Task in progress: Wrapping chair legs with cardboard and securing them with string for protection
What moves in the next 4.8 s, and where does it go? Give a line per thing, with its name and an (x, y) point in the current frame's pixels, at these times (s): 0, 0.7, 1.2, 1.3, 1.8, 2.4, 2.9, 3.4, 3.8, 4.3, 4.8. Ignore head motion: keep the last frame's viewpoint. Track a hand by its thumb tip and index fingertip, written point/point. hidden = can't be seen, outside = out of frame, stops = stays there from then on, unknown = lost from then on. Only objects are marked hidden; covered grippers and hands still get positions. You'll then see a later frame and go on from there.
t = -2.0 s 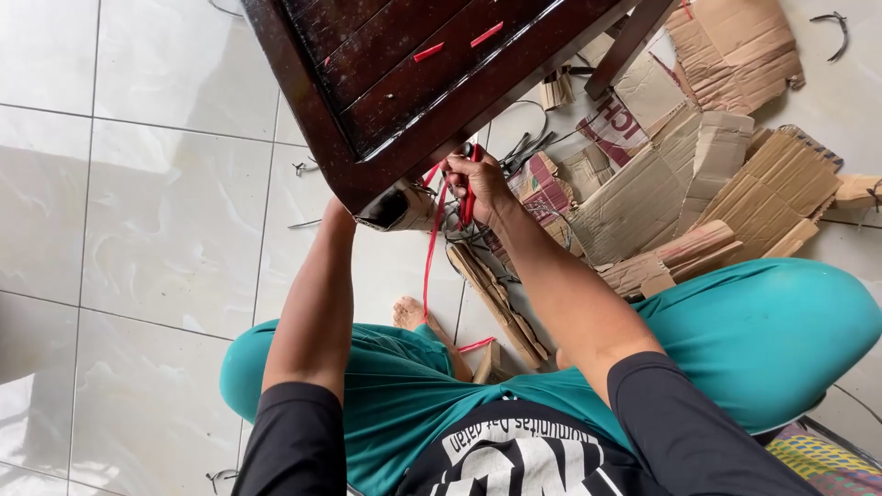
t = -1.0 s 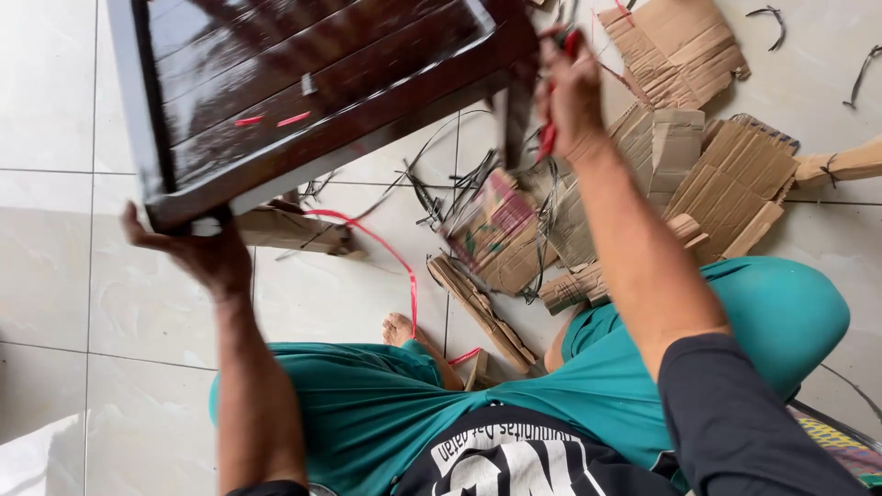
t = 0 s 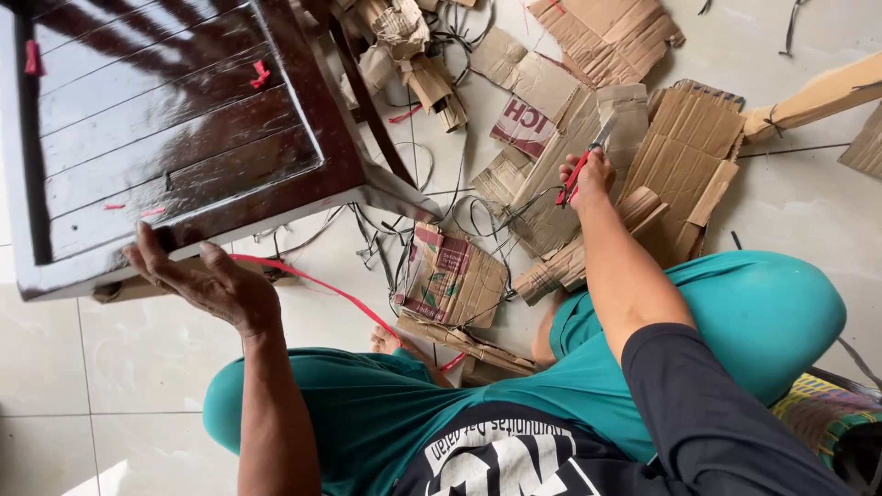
red utility knife: (584, 163) (303, 22) (178, 82) (187, 90) (214, 93) stops
long folded cardboard sleeve: hidden hidden hidden hidden hidden (508, 44) (605, 85) (581, 101) (602, 121) (560, 238) (383, 258)
left hand: (216, 249)/(140, 226) (230, 249)/(191, 218) (239, 237)/(200, 204) (239, 235)/(200, 206) (222, 227)/(190, 197) (239, 235)/(204, 205) (497, 235)/(497, 193) (479, 189)/(439, 193) (464, 236)/(478, 214) (438, 256)/(413, 236) (413, 289)/(408, 274)
right hand: (599, 147)/(589, 152) (299, 31)/(339, 38) (219, 84)/(217, 77) (218, 92)/(213, 78) (440, 16)/(454, 2) (545, 24)/(541, 7) outside (711, 16)/(698, 8) (774, 20)/(755, 18) (657, 115)/(636, 114) (427, 179)/(424, 114)

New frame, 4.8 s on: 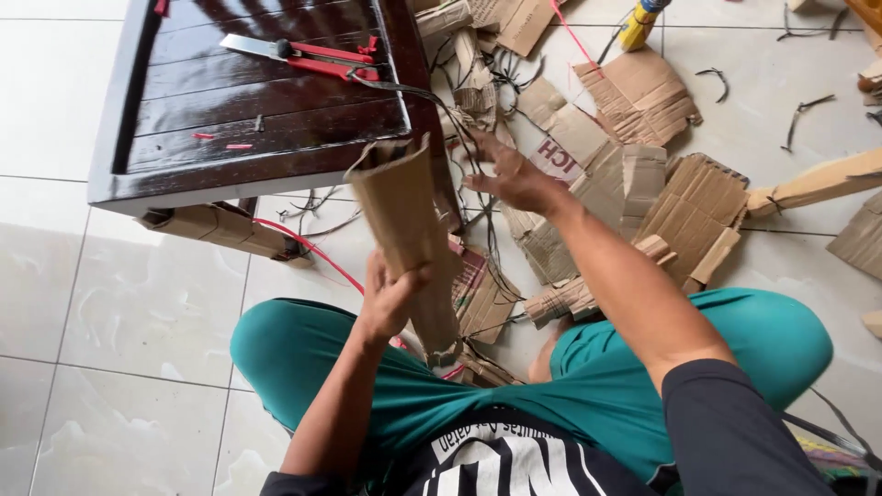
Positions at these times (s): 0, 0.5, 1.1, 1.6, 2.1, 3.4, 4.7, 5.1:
long folded cardboard sleeve: (411, 241) (407, 279) (448, 281) (516, 325) (539, 301) (475, 252) (444, 220) (450, 209)
folded cardboard strip with flap: (586, 287) (586, 287) (586, 287) (613, 229) (586, 233) (714, 158) stops
left hand: (437, 271)/(433, 259) (434, 294)/(434, 276) (466, 302)/(458, 274) (507, 308)/(525, 285) (479, 233)/(480, 242) (448, 239)/(446, 216) (417, 213)/(411, 208) (426, 204)/(407, 174)
right hand: (461, 179)/(468, 123) (548, 4)/(549, 19) (524, 234)/(547, 183) (598, 213)/(581, 221) (570, 231)/(542, 231) (480, 300)/(476, 268) (474, 209)/(477, 207) (470, 187)/(473, 182)

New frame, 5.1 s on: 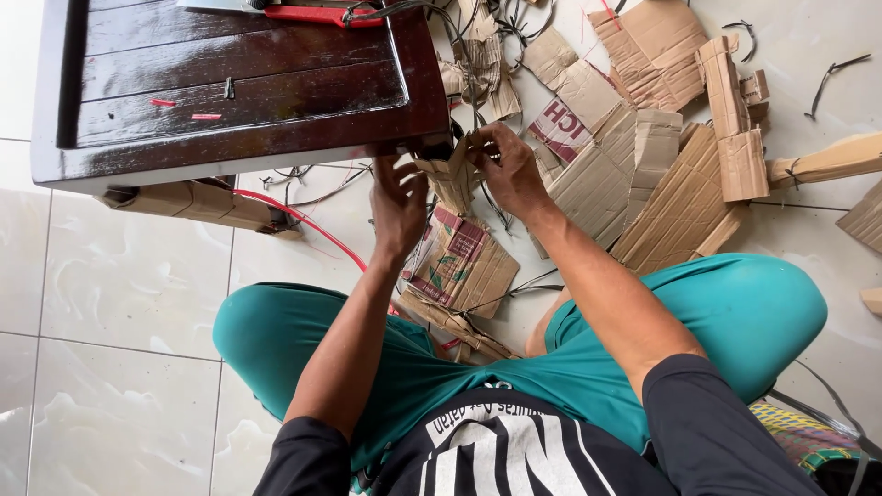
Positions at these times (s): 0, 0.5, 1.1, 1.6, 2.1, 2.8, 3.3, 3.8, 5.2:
long folded cardboard sleeve: (448, 176) (441, 169) (436, 174) (431, 165) (429, 159) (436, 164) (441, 160) (455, 175) (455, 171)
long black string: hidden hidden hidden hidden (509, 277) (524, 270) (574, 218) hidden (732, 220)
left hand: (422, 171)/(402, 139) (458, 179)/(438, 146) (449, 177)/(441, 151) (401, 152)/(418, 140) (445, 166)/(438, 137) (450, 165)/(446, 138) (445, 157)/(440, 131) (445, 164)/(438, 138) (414, 143)/(428, 139)
right hand: (469, 154)/(472, 149) (435, 174)/(432, 147) (431, 169)/(438, 136) (429, 185)/(432, 146) (425, 175)/(426, 125) (501, 289)/(494, 267) (572, 187)/(575, 190) unknown

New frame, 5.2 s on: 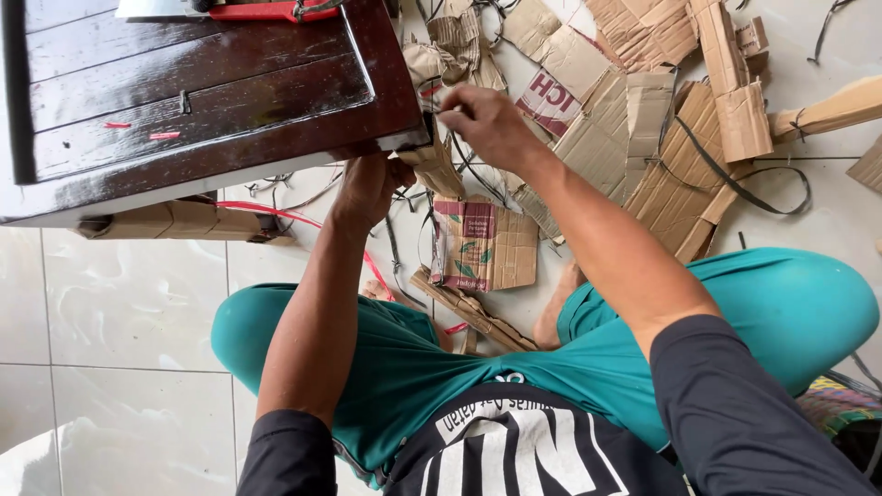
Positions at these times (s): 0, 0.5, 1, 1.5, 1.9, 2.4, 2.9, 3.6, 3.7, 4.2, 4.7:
short black string: (438, 113) (439, 128) (414, 168) (412, 170) (423, 172) (428, 171) (423, 163) (417, 163) (419, 162) (427, 169) (426, 169)
left hand: (392, 136)/(407, 131) (386, 136)/(408, 141) (358, 162)/(378, 161) (378, 153)/(398, 167) (418, 160)/(429, 171) (442, 165)/(442, 177) (439, 172)/(445, 189) (430, 183)/(430, 187) (427, 183)/(430, 179) (424, 179)/(427, 177) (422, 177)/(426, 175)
right hand: (452, 113)/(451, 114) (447, 123)/(446, 136) (442, 152)/(439, 166) (432, 161)/(436, 180) (432, 168)/(433, 178) (433, 187)/(436, 198) (441, 162)/(436, 163) (428, 164)/(431, 169) (429, 165)/(432, 171) (434, 177)/(440, 188) (439, 181)/(439, 191)

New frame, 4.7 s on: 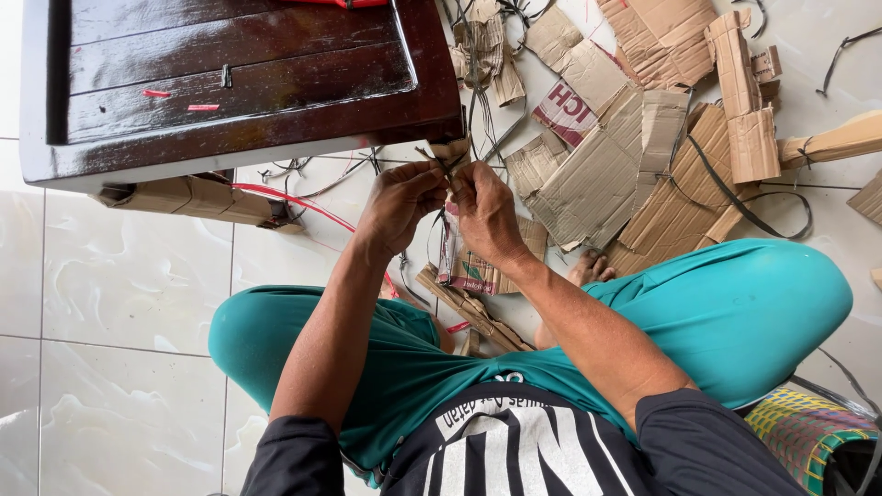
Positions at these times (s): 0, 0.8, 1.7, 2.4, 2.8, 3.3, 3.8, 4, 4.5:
dark wooden chair: (232, 34) (232, 34) (300, 23) (307, 31) (296, 31) stops
long folded cardboard sleeve: (448, 152) (444, 162) (511, 179) (508, 183) (498, 156) stops
short black string: (445, 165) (442, 154) hidden hidden (492, 150) (498, 160) (498, 162) (506, 165) (502, 158)
left hand: (441, 173)/(444, 171) (447, 161)/(447, 165) (510, 182)/(507, 198) (500, 192)/(496, 201) (486, 167)/(489, 174) (492, 165)/(492, 169) (494, 161)/(497, 168) (503, 165)/(503, 171) (491, 169)/(479, 165)
right hand: (458, 177)/(457, 188) (444, 172)/(435, 131) (480, 179)/(494, 161) (493, 194)/(503, 177) (481, 168)/(480, 138) (514, 161)/(513, 160) (502, 179)/(495, 186) (504, 173)/(501, 179) (522, 165)/(520, 161)

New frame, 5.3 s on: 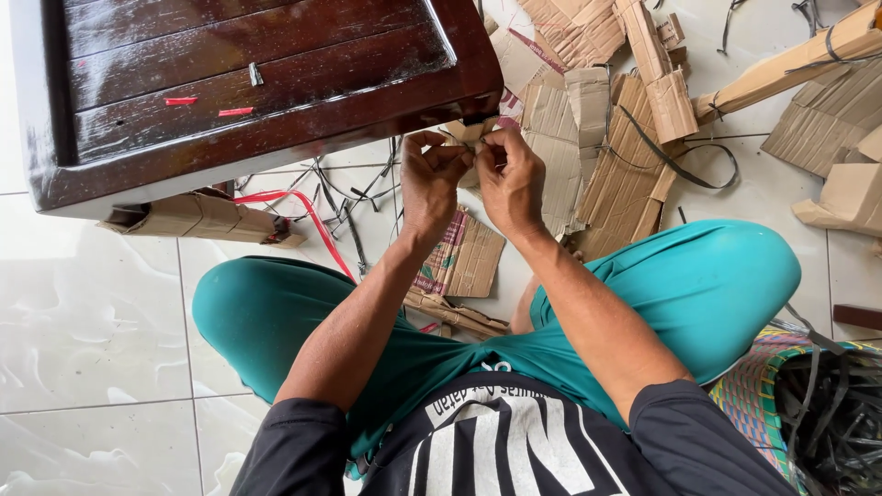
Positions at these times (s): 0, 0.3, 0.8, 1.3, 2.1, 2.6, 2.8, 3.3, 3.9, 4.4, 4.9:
long black string: (673, 165) (673, 165) (673, 165) (673, 165) (675, 155) (629, 105) (528, 99) (471, 133) (480, 204) (462, 192) (464, 217)
left hand: (470, 156)/(444, 138) (466, 152)/(441, 136) (451, 146)/(435, 128) (452, 147)/(441, 130) (448, 177)/(432, 165) (447, 168)/(436, 161) (450, 151)/(440, 129) (440, 147)/(436, 145) (454, 158)/(462, 169) (471, 156)/(479, 164) (469, 160)/(475, 172)
right hand: (479, 147)/(481, 151) (488, 143)/(488, 148) (497, 130)/(495, 138) (494, 139)/(495, 144) (657, 137)/(659, 119) (629, 84)/(633, 87) (549, 91)/(544, 92) (475, 126)/(468, 133) (491, 149)/(482, 161) (467, 189)/(463, 199) (473, 177)/(478, 155)

